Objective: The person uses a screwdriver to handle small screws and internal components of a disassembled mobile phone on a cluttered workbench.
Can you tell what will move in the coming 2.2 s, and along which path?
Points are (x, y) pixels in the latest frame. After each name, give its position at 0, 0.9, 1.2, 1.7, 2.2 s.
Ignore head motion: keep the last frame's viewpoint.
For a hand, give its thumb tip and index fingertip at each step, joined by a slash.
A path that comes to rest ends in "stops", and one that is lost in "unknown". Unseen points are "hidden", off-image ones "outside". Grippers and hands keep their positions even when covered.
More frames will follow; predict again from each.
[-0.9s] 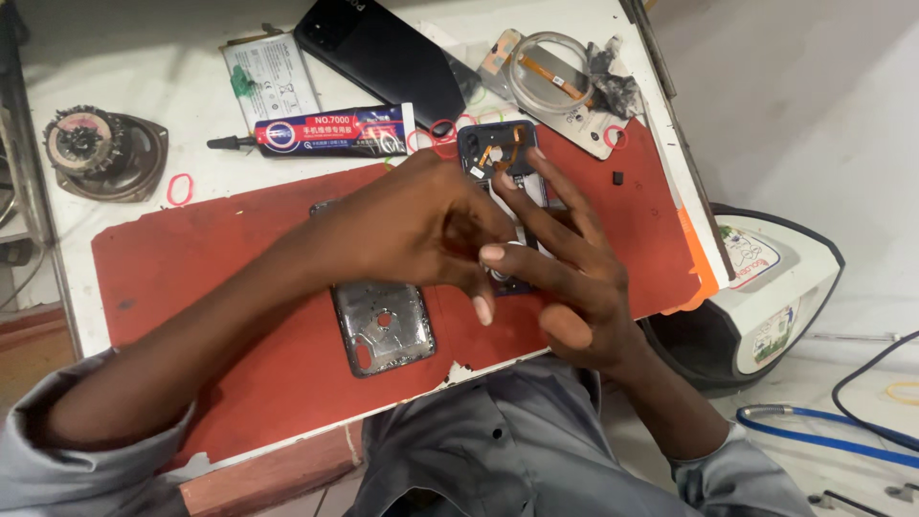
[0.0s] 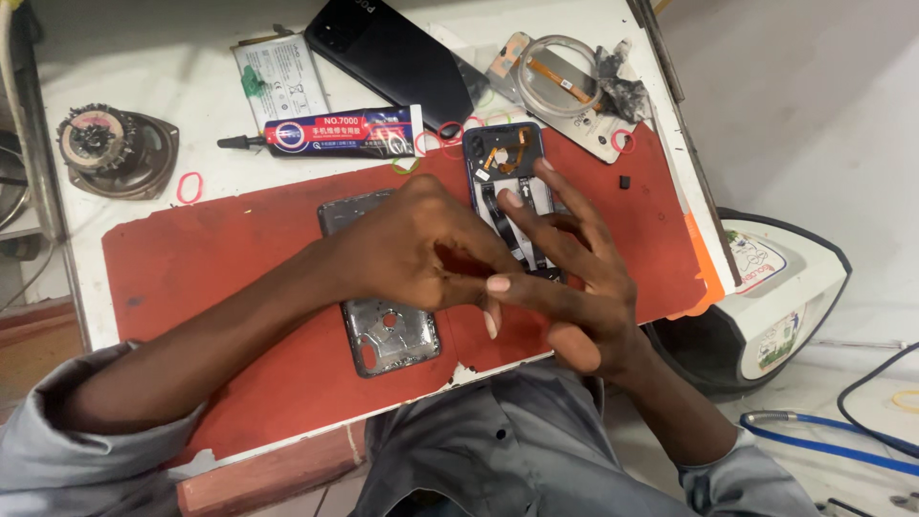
left hand: (497, 289)/(516, 283) (500, 292)/(513, 282) (500, 286)/(528, 269) (500, 297)/(507, 269) (498, 293)/(512, 269)
right hand: (568, 341)/(489, 280) (573, 331)/(498, 260) (581, 319)/(506, 251) (577, 328)/(500, 264) (571, 334)/(497, 265)

